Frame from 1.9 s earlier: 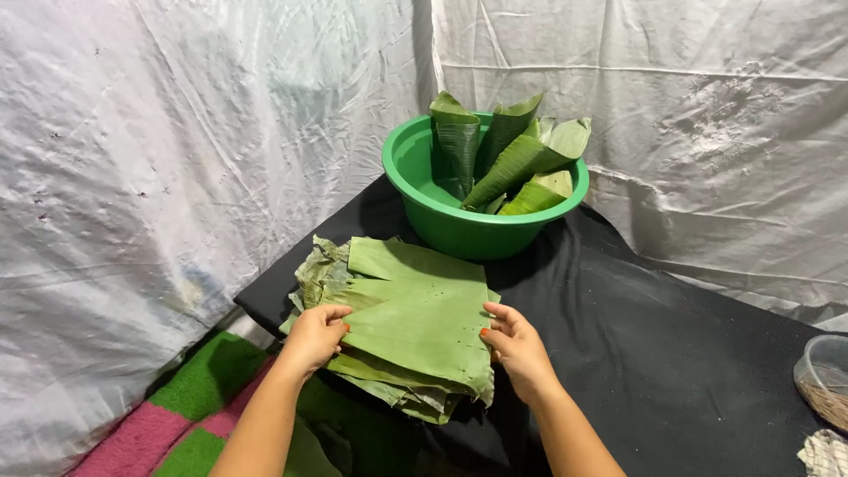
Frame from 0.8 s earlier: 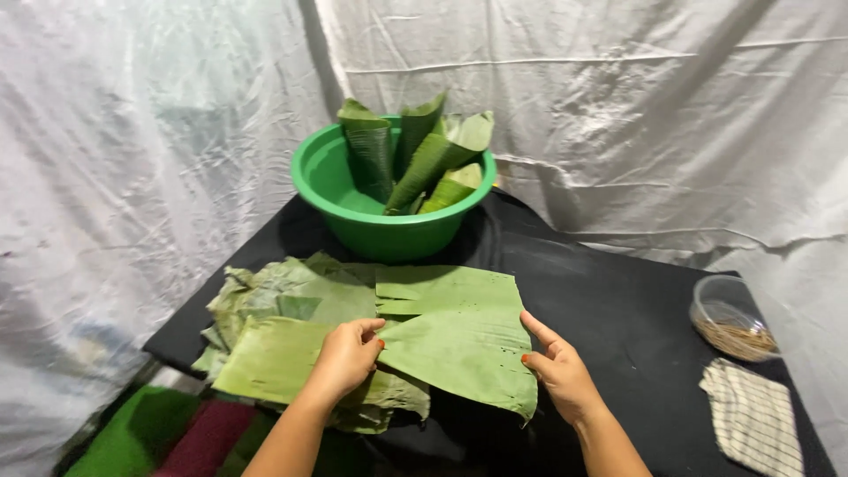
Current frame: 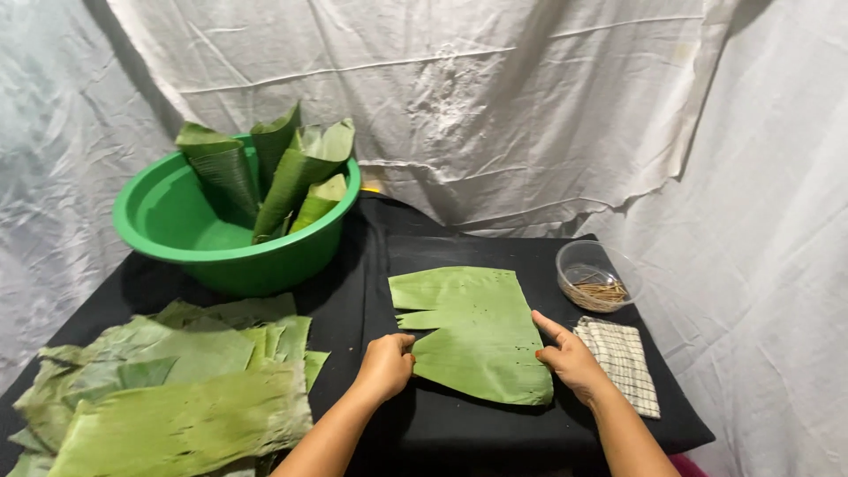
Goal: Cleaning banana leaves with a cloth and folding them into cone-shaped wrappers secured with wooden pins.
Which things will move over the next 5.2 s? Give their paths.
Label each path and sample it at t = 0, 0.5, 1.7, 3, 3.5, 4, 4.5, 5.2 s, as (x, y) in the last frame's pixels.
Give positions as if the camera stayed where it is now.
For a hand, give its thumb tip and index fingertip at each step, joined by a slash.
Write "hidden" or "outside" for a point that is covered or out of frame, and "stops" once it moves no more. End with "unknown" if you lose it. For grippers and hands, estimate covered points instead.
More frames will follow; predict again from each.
split banana leaf piece: (472, 331) (488, 318) (480, 315) (467, 310) stops
white checked cloth: (619, 364) (619, 364) (619, 364) (511, 328) (476, 331) (511, 330) (463, 326) (511, 318)
left hand: (407, 359)/(409, 341) (433, 352)/(439, 339) (438, 360)/(429, 331) (434, 363)/(428, 328) stops
right hand: (542, 357)/(531, 317) (559, 362)/(548, 316) (548, 363)/(537, 352) (527, 341)/(527, 337) (471, 360)/(477, 325) (501, 352)/(515, 320) (443, 350)/(460, 315) (500, 340)/(514, 304)

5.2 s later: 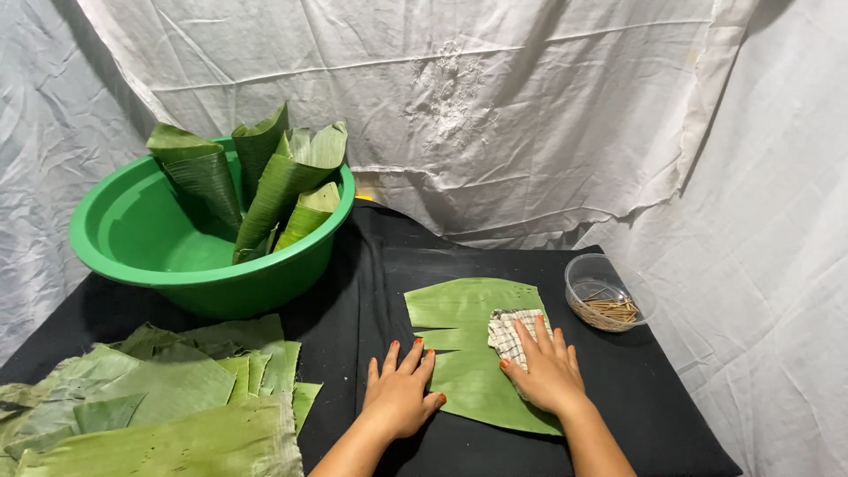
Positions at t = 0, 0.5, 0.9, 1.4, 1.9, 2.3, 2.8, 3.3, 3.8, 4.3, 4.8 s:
white checked cloth: (525, 347) (487, 340) (475, 339) (514, 333) (459, 329) (486, 320) (511, 317) (454, 321) (497, 316) (501, 317) (454, 321)
right hand: (506, 363)/(521, 324) (461, 354)/(480, 315) (461, 366)/(463, 322) (496, 349)/(506, 311) (437, 345)/(449, 309) (463, 334)/(475, 300) (484, 324)/(504, 295) (432, 338)/(444, 304) (473, 327)/(487, 295) (477, 326)/(494, 294) (431, 338)/(444, 302)

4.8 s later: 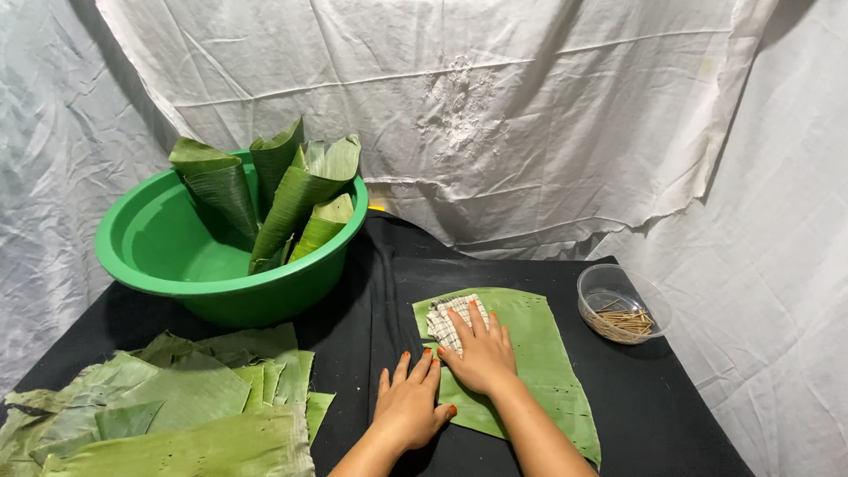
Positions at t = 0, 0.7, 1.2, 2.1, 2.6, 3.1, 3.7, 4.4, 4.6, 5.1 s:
white checked cloth: (464, 331) (526, 331) (497, 335) (512, 345) (530, 349) (477, 356) (532, 365) (485, 369) (494, 370) (547, 377)
right hand: (442, 348)/(454, 312) (500, 343)/(518, 307) (471, 342)/(489, 310) (490, 359)/(504, 324) (505, 360)/(523, 325) (452, 374)/(467, 335) (510, 383)/(526, 344) (460, 390)/(476, 349) (471, 393)/(484, 351) (522, 393)/(541, 355)

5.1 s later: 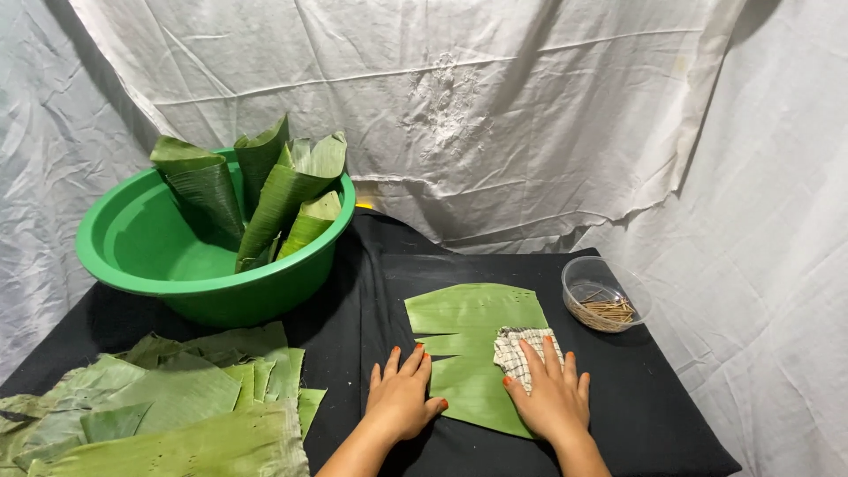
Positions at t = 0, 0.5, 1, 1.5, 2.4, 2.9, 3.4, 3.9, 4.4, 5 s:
white checked cloth: (533, 366) (483, 366) (506, 367) (536, 366) (493, 352) (518, 337) (457, 328) (486, 312) (491, 307) (466, 324)
right hand: (509, 381)/(526, 345) (456, 385)/(474, 344) (481, 386)/(497, 347) (508, 381)/(530, 346) (472, 374)/(484, 333) (496, 346)/(513, 314) (437, 339)/(449, 307) (470, 321)/(480, 293) (471, 316)/(485, 288) (453, 342)/(458, 305)

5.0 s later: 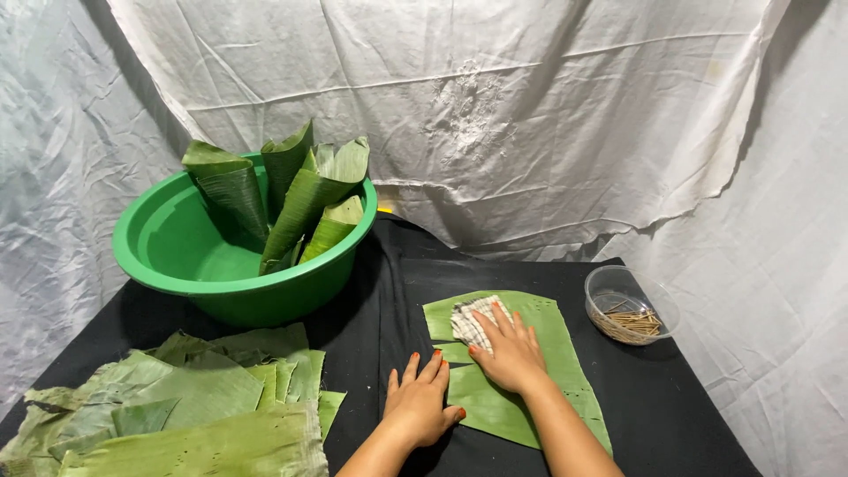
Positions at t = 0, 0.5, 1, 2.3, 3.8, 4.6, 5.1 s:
white checked cloth: (485, 331) (536, 345) (506, 379) (533, 392) (483, 371) (473, 365) (511, 372)
left hand: (459, 412)/(440, 366) (460, 415)/(440, 368) (460, 417)/(440, 367) (454, 399)/(444, 353) (518, 376)/(497, 340) (502, 372)/(483, 336) (545, 376)/(522, 340)
right hand: (471, 349)/(477, 313) (516, 357)/(529, 323) (488, 404)/(498, 362) (573, 384)/(566, 359) (579, 385)/(572, 360) stops

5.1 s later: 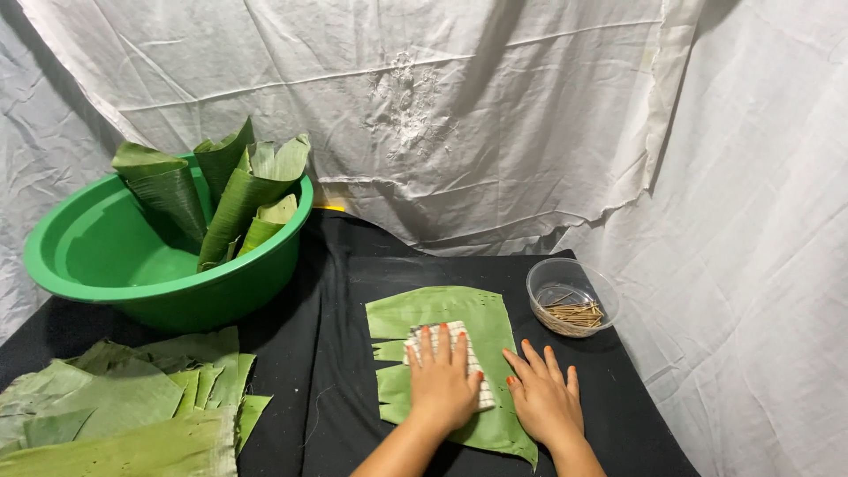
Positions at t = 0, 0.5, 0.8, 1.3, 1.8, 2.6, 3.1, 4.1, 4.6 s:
white checked cloth: (449, 367) (442, 360) (401, 348) (430, 355) (439, 354) (424, 347) (458, 358) (385, 351) (321, 333)
left hand: (479, 370)/(459, 335) (469, 365)/(455, 329) (426, 354)/(410, 321) (457, 357)/(440, 323) (469, 360)/(455, 324) (450, 350)/(434, 317) (499, 377)/(479, 331) (401, 367)/(397, 344) (339, 338)/(330, 316)

